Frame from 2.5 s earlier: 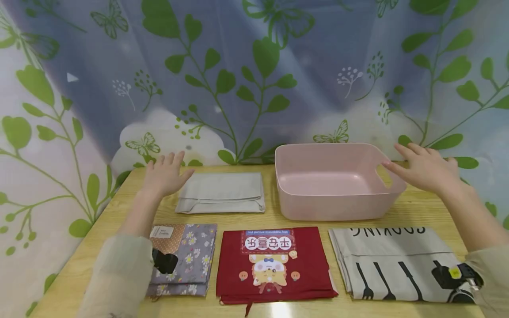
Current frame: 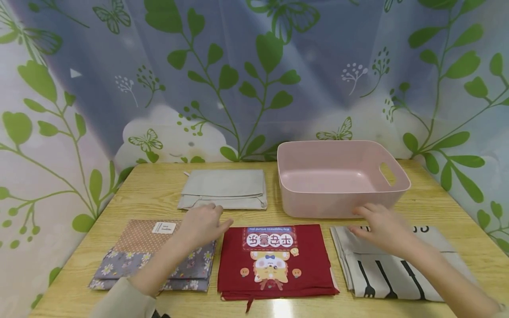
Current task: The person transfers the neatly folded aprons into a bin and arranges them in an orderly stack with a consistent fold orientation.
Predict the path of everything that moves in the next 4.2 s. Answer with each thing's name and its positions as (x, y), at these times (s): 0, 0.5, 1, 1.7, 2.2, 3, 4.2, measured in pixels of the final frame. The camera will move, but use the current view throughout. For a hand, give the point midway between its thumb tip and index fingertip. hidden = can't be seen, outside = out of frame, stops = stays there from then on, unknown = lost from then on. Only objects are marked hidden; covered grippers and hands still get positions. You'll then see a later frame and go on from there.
left hand: (227, 217) (231, 225) (233, 233) (235, 240) (237, 238) (242, 231) (232, 219)
right hand: (345, 217) (331, 225) (323, 233) (317, 240) (313, 239) (315, 234) (319, 231)

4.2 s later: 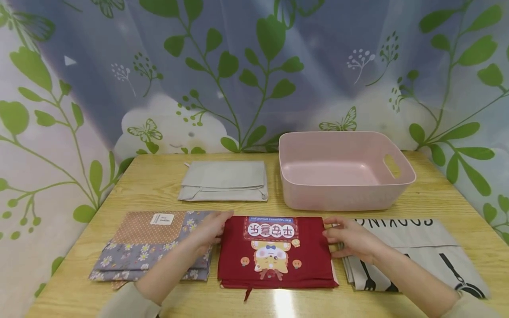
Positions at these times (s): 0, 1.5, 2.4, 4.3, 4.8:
red folded apron with cartoon print: (275, 251) (274, 250) (274, 249) (286, 236) (292, 229)
left hand: (233, 212) (229, 221) (230, 230) (228, 221) (232, 213)
right hand: (320, 224) (322, 228) (319, 234) (338, 221) (346, 215)

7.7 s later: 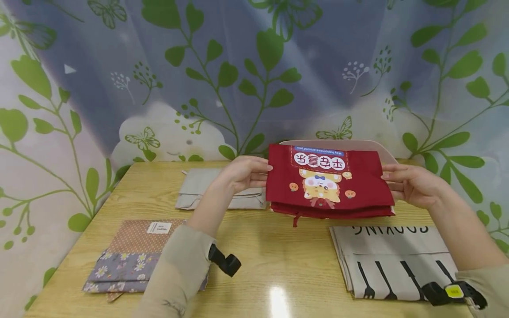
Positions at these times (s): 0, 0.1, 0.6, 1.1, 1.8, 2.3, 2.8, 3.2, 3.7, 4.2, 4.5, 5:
red folded apron with cartoon print: (328, 180) (329, 179) (336, 173) (339, 169) (341, 160) (340, 163) (324, 184) stops
left hand: (273, 166) (274, 165) (281, 160) (284, 155) (288, 147) (290, 151) (287, 150) (287, 152) (290, 162) (307, 191) (310, 208) (321, 228)
right hand: (374, 171) (375, 170) (380, 164) (380, 158) (380, 149) (376, 152) (377, 149) (372, 152) (380, 161) (386, 172) (393, 183) (408, 203)

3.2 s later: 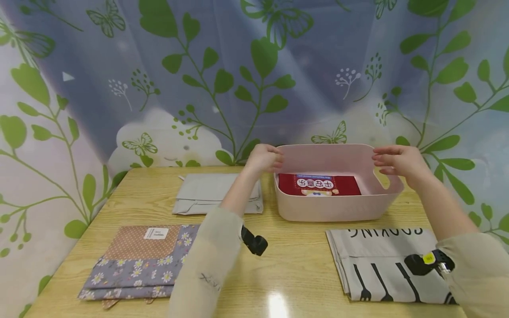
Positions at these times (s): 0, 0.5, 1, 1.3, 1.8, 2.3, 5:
left hand: (283, 156) (286, 165) (302, 194) (306, 211) (317, 231) (334, 244) (342, 247)
right hand: (366, 155) (373, 164) (379, 174) (386, 185) (401, 205) (413, 220) unknown

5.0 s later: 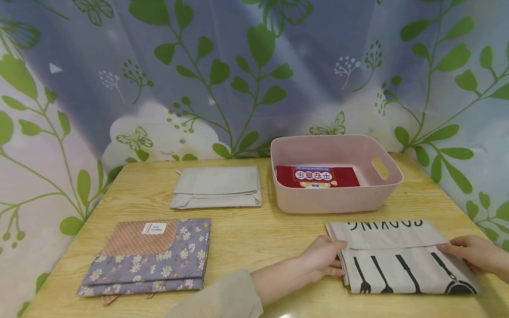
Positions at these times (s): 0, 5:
white folded apron with utensil print: (396, 256) (351, 204)
left hand: (341, 239) (289, 193)

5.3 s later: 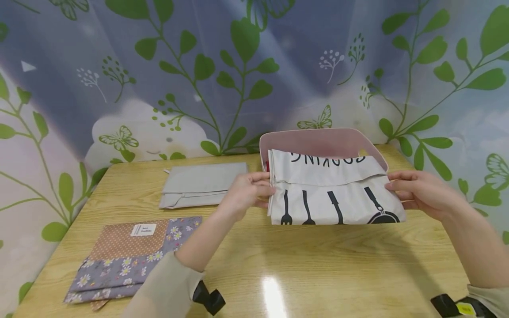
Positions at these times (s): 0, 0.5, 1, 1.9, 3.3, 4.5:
white folded apron with utensil print: (332, 188) (332, 178) (333, 169) (324, 159) (324, 153) (311, 171)
left hand: (274, 181) (275, 171) (280, 163) (274, 152) (276, 147) (269, 153)
right hand: (379, 182) (376, 174) (374, 165) (364, 155) (360, 147) (348, 150)

